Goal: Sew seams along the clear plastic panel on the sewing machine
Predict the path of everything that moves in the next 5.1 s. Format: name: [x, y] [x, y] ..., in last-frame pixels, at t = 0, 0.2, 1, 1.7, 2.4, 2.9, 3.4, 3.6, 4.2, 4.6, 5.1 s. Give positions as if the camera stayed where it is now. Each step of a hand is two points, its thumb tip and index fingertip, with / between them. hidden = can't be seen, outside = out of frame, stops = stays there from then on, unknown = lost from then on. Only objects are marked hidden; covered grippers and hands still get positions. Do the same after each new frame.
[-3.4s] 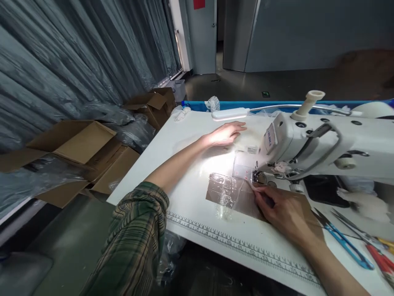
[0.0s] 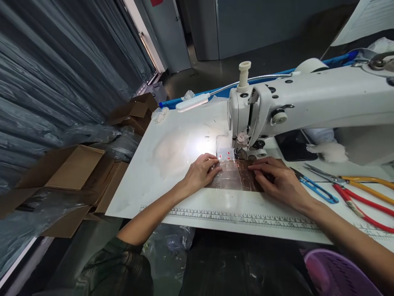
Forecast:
translucent sheer panel: [229, 174] [232, 175] [219, 164] [231, 173] [226, 172] [224, 166] [225, 169] [222, 167] [224, 172] stops
left hand: [222, 169]/[221, 165] [229, 175]/[228, 174] [203, 161]/[204, 152] [233, 170]/[233, 173] [224, 159]/[223, 162] [224, 166]/[225, 160] [227, 177]/[227, 177] [225, 172]/[227, 173] [227, 182]/[227, 182] [229, 181]/[229, 180] [229, 180]/[229, 179]
right hand: [258, 174]/[249, 170] [254, 173]/[244, 167] [244, 166]/[240, 157] [239, 176]/[235, 167] [231, 178]/[237, 186] [236, 172]/[232, 167] [242, 170]/[233, 166] [245, 173]/[235, 171] [241, 173]/[231, 166] [246, 173]/[232, 165] [244, 175]/[232, 168]

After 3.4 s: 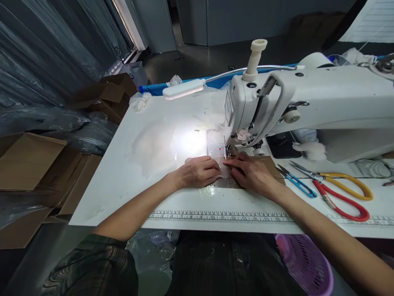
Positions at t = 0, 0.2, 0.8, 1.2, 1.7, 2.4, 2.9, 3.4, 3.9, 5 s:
translucent sheer panel: [217, 167] [214, 166] [215, 170] [216, 169] [217, 169] [216, 170] [214, 166] [214, 165] [215, 160] [216, 158]
left hand: [219, 177]/[219, 176] [218, 171]/[220, 171] [220, 181]/[218, 181] [221, 180]/[221, 179] [222, 179]/[221, 178] [222, 180]/[219, 177] [222, 185]/[218, 166] [225, 179]/[222, 159] [224, 168]/[224, 156] [225, 165]/[226, 153]
right hand: [234, 169]/[225, 164] [238, 172]/[227, 170] [233, 171]/[222, 163] [238, 171]/[224, 163] [236, 173]/[224, 166] [236, 180]/[224, 175] [236, 179]/[225, 175] [236, 180]/[224, 174] [237, 176]/[225, 170] [237, 173]/[227, 167]

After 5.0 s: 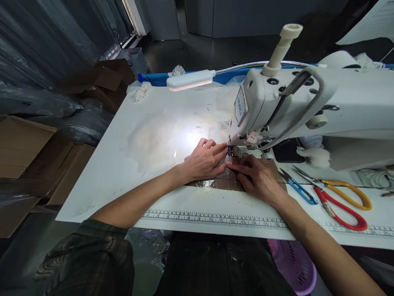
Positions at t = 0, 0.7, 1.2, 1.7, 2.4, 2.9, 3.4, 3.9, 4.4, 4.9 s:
translucent sheer panel: [217, 158] [218, 163] [219, 160] [218, 157] [218, 155] [218, 152] [218, 151] [217, 145] [216, 139] hidden
left hand: [226, 166]/[228, 153] [220, 179]/[224, 176] [222, 178]/[226, 173] [221, 179]/[225, 172] [222, 175]/[227, 161] [223, 173]/[227, 156] [224, 172]/[227, 154] [222, 162]/[227, 150] [220, 154]/[221, 153] unknown
right hand: [238, 175]/[227, 168] [238, 175]/[228, 166] [239, 175]/[228, 166] [238, 173]/[228, 164] [236, 170]/[229, 160] [244, 164]/[237, 159] [249, 165]/[247, 163] [252, 176]/[246, 165] stops

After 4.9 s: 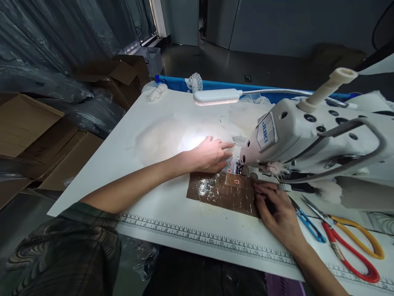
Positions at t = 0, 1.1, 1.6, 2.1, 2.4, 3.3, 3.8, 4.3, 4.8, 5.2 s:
translucent sheer panel: hidden hidden [169, 156] [224, 196] [227, 192] [219, 188] [213, 193] [181, 173] [173, 144] [173, 146]
right hand: [259, 199]/[254, 186] [256, 206]/[253, 190] [256, 207]/[252, 190] [257, 203]/[252, 188] [258, 204]/[252, 188] [245, 199]/[236, 184] [233, 211]/[224, 196] [207, 215]/[202, 202] [190, 193]/[189, 181] [169, 178]/[172, 171]

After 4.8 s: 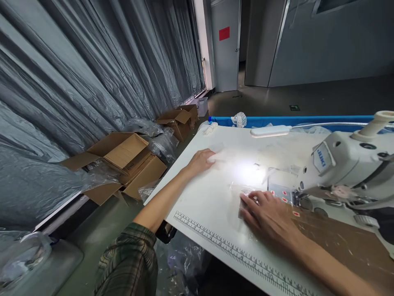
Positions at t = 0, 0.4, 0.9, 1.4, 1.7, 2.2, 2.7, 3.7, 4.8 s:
translucent sheer panel: hidden hidden [232, 174] [269, 203] [307, 227] [304, 224] [286, 223] [285, 210] [284, 213]
left hand: [214, 161]/[217, 160] [224, 169]/[226, 157] [227, 180]/[224, 183] [261, 205]/[258, 208] [312, 239]/[297, 232] [296, 212]/[288, 209] [290, 194]/[287, 190] [294, 217]/[296, 204] [296, 222]/[294, 222]
right hand: [242, 210]/[241, 200] [225, 191]/[226, 186] [288, 239]/[276, 222] [313, 241]/[300, 226] [336, 233]/[320, 221] [338, 229]/[320, 220] [314, 245]/[296, 238] [309, 223]/[300, 218] [309, 222]/[292, 207]

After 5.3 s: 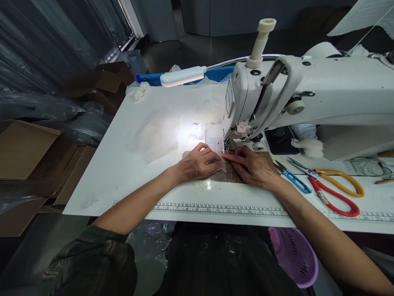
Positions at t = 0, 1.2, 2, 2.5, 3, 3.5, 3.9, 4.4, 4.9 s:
translucent sheer panel: [213, 162] [212, 161] [212, 160] [212, 159] [213, 151] stops
left hand: [220, 168]/[220, 168] [219, 167]/[219, 168] [219, 166]/[217, 165] [220, 163]/[220, 157] [223, 155]/[223, 151] [221, 158]/[221, 152] [220, 157]/[225, 151] stops
right hand: [234, 164]/[223, 155] [238, 168]/[225, 160] [234, 173]/[223, 166] [234, 172]/[223, 165] [235, 166]/[226, 159] [233, 167]/[225, 159] stops

